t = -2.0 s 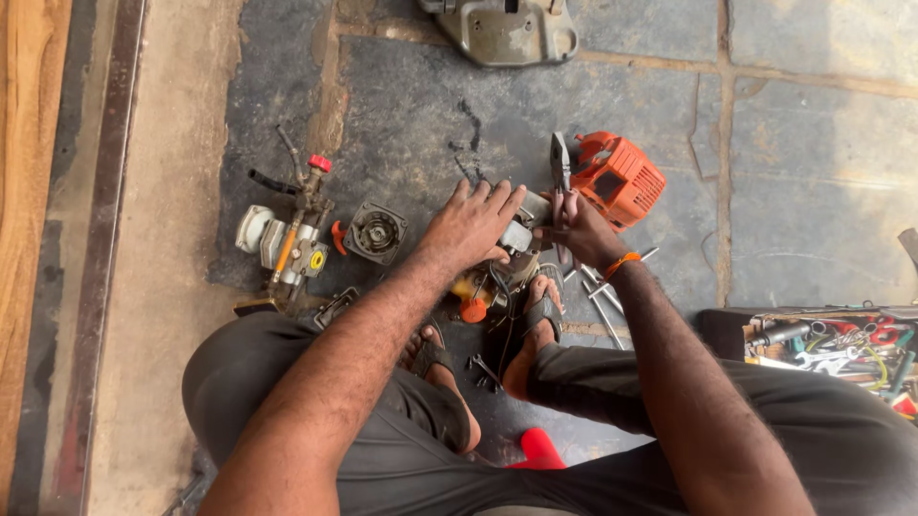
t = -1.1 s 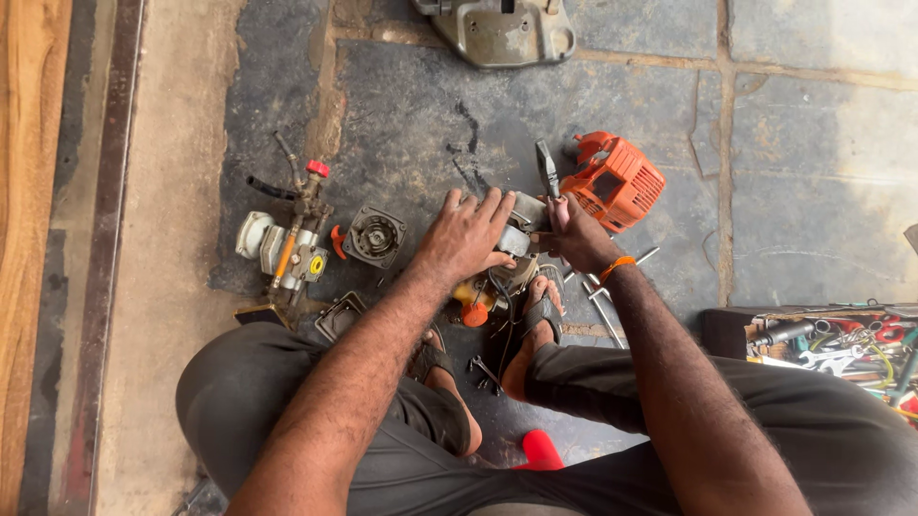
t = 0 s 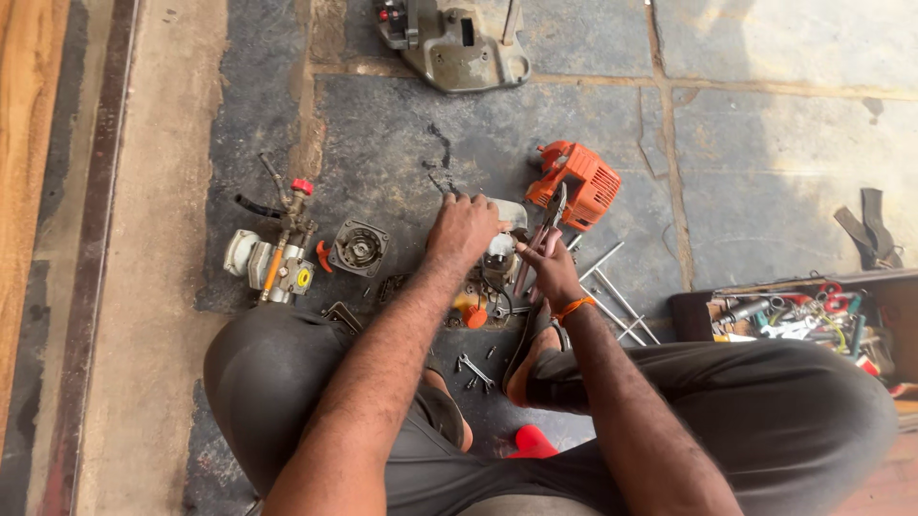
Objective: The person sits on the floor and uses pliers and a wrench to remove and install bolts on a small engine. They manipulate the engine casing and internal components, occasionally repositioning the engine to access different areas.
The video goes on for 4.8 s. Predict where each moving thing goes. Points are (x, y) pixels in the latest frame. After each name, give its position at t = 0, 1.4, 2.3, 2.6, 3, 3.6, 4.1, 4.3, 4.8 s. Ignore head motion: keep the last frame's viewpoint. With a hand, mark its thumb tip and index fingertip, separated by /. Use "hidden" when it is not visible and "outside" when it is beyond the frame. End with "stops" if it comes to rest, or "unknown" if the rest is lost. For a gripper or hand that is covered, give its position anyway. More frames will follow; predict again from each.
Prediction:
pink-handled pliers: (551, 229) (511, 204) (555, 235) (525, 190) (498, 181) (476, 306) (468, 299) (471, 292) (478, 297)
left hand: (498, 224)/(480, 211) (508, 229)/(478, 224) (456, 194)/(458, 197) (473, 229)/(449, 218) (477, 258)/(457, 236) (466, 189)/(448, 190) (476, 198)/(461, 202) (477, 200)/(461, 203) (487, 199)/(457, 209)
right hand: (518, 236)/(528, 224) (513, 225)/(517, 203) (526, 229)/(530, 231) (500, 197)/(501, 195) (490, 195)/(484, 191) (483, 333)/(460, 312) (473, 320)/(455, 305) (477, 310)/(459, 299) (480, 307)/(462, 298)

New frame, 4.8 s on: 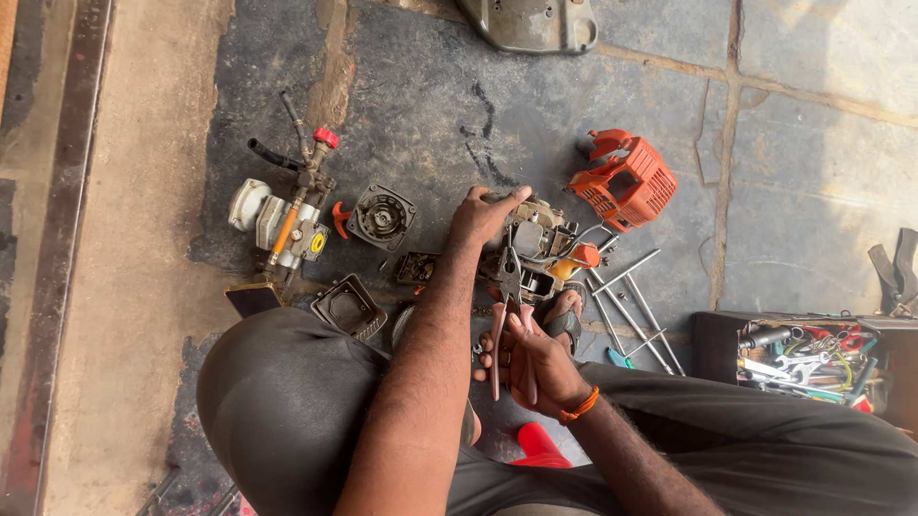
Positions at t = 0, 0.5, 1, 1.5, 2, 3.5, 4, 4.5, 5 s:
pink-handled pliers: (512, 304) (511, 304) (518, 294) (558, 286) (605, 224) (539, 291) (558, 268) (518, 266) (495, 235)
small engine: (526, 247) (529, 245) (529, 242) (529, 246) (529, 244) (492, 236) (493, 234) (493, 221) (493, 220)
metal hex key: (511, 241) (508, 241) (511, 234) (510, 230) (536, 223) (514, 192) stops
left hand: (527, 190)/(487, 192) (518, 195)/(488, 200) (520, 190)/(487, 194) (517, 202)/(490, 209) (521, 201)/(491, 204) (471, 180)/(449, 171) (523, 228)/(467, 178) (504, 223)/(468, 164) (507, 219)/(471, 170)
right hand: (515, 317)/(492, 301) (509, 311)/(488, 327) (517, 302)/(499, 327) (564, 303)/(569, 325) (616, 229)/(621, 241) (527, 293)/(515, 299) (563, 277)/(524, 275) (526, 288)/(487, 268) (500, 254)/(465, 244)

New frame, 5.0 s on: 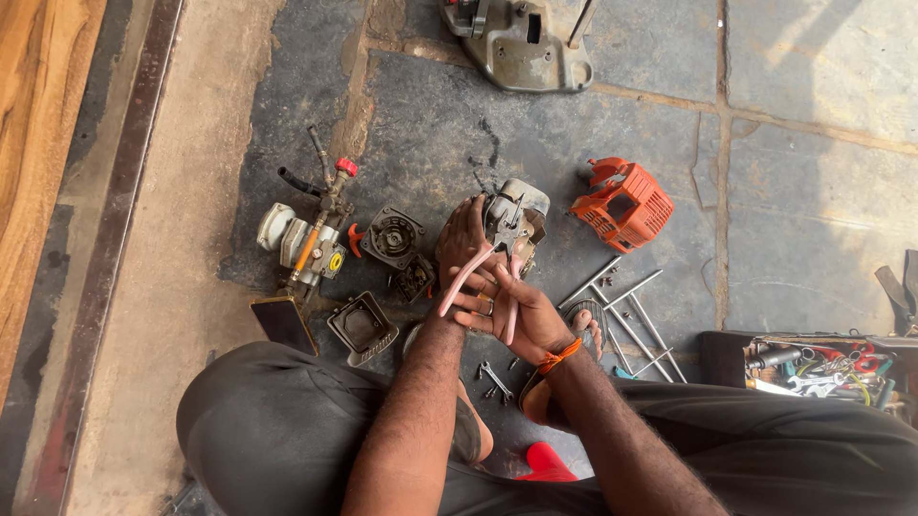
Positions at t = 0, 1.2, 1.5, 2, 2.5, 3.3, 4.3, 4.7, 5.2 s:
pink-handled pliers: (499, 249) (505, 253) (505, 251) (535, 274) (594, 250) (564, 304) (567, 294) (601, 291) (608, 283)
small engine: (499, 239) (501, 240) (501, 240) (498, 246) (492, 244) (502, 258) (497, 251) stops
metal hex key: (518, 205) (519, 208) (519, 206) (524, 220) (533, 217) (546, 242) (550, 235) (554, 237) (564, 244)
left hand: (513, 239)/(478, 194) (508, 231)/(478, 197) (501, 243)/(484, 192) (514, 244)/(482, 199) (515, 252)/(483, 203) (516, 273)/(511, 214) (538, 259)/(494, 208) (535, 266)/(494, 222) (536, 261)/(496, 218)
right hand: (504, 267)/(472, 259) (505, 262)/(477, 250) (500, 260)/(476, 268) (529, 276)/(518, 290) (596, 257)/(594, 286) (568, 314)/(546, 334) (574, 297)/(550, 321) (602, 298)/(599, 328) (623, 305)/(603, 307)

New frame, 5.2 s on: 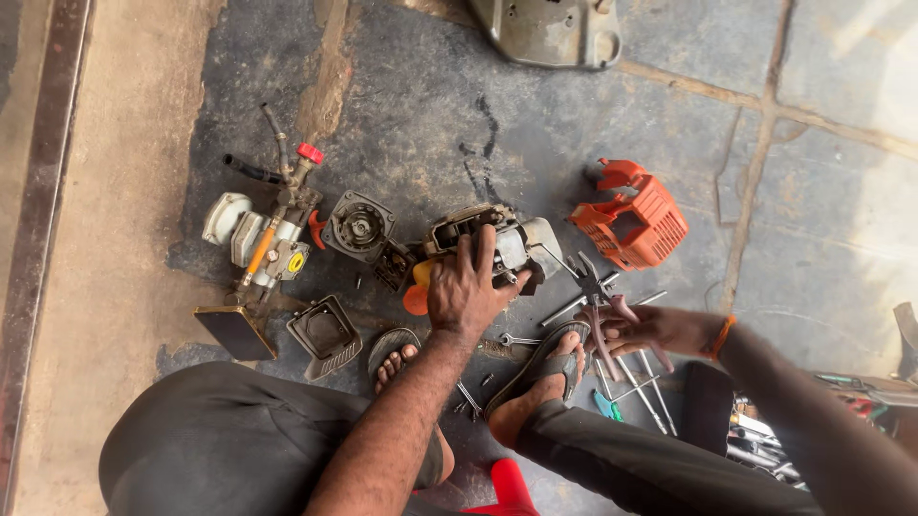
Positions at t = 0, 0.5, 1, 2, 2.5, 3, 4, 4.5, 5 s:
pink-handled pliers: (601, 304) (647, 333) (602, 312) (595, 311) (595, 318) (622, 316) (657, 283) (544, 288) (547, 270)
small engine: (480, 257) (488, 254) (495, 251) (497, 249) (497, 249) (499, 251) (496, 249) stops
metal hex key: (556, 261) (554, 277) (567, 258) (569, 262) (569, 267) (573, 268) (576, 234) stops
left hand: (523, 277)/(482, 224) (519, 287)/(511, 214) (530, 275)/(524, 196) (532, 274)/(525, 198) (534, 270)/(523, 197) (530, 284)/(526, 217) (531, 278)/(520, 211) (505, 259)/(508, 201) (509, 259)/(508, 203)
right hand: (613, 334)/(592, 327) (635, 341)/(625, 342) (581, 340)/(595, 322) (576, 340)/(596, 324) (581, 330)/(612, 324) (615, 321)/(634, 308) (647, 293)/(631, 288) (555, 299)/(502, 274) (555, 275)/(509, 248)

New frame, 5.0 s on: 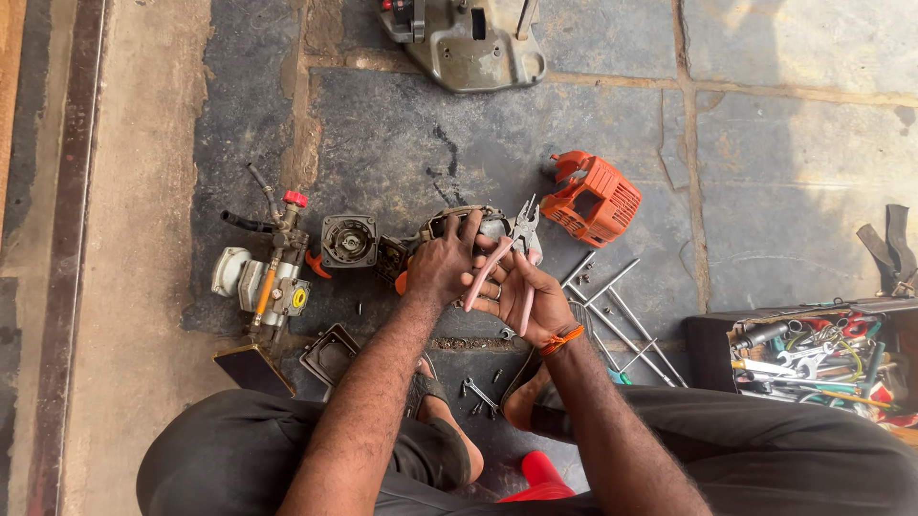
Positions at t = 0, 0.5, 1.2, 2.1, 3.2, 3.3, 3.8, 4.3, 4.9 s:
pink-handled pliers: (514, 248) (516, 257) (540, 267) (515, 237) (529, 242) (517, 240) (519, 237) (515, 244) (507, 262)
left hand: (485, 256)/(472, 206) (481, 257)/(472, 208) (504, 274)/(476, 206) (491, 256)/(475, 208) (497, 280)/(478, 212) (486, 257)/(479, 207) (496, 264)/(477, 211) (477, 253)/(476, 210) (492, 255)/(476, 213)
right hand: (520, 249)/(477, 238) (516, 254)/(478, 246) (537, 273)/(504, 270) (525, 217)/(503, 235) (544, 233)/(518, 248) (534, 230)/(505, 243) (542, 225)/(500, 228) (533, 236)/(477, 230) (517, 260)/(463, 251)

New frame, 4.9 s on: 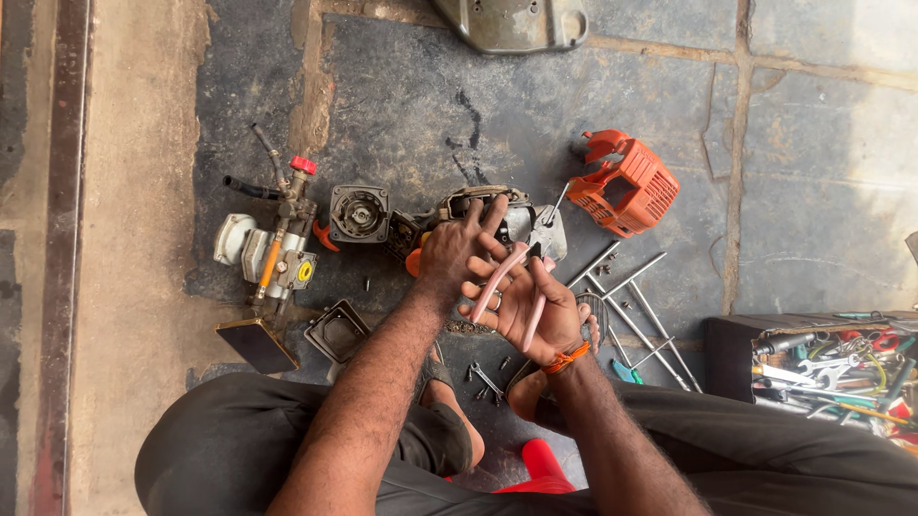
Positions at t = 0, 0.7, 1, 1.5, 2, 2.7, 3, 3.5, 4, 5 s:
pink-handled pliers: (531, 255) (535, 252) (540, 259) (580, 260) (611, 215) (552, 203) (551, 200) (564, 202) (602, 241) (488, 272)
metal hex key: (559, 199) (560, 200) (556, 197) (531, 201) (531, 208) (531, 208) (531, 208) (531, 208) (531, 208) (515, 224)
left hand: (513, 242)/(499, 194) (520, 257)/(498, 192) (527, 271)/(498, 196) (525, 272)/(501, 200) (539, 244)/(522, 166) (505, 240)/(513, 183) (501, 212)/(505, 194) (520, 212)/(521, 194) (511, 247)/(475, 172) (485, 250)/(458, 201)
right hand: (542, 255)/(484, 239) (541, 253)/(509, 268) (546, 261)/(516, 281) (585, 270)/(563, 299) (584, 252)/(588, 230) (526, 237)/(547, 208) (524, 235)/(547, 212) (537, 230)/(558, 207) (576, 256)/(588, 246) (503, 287)/(472, 267)

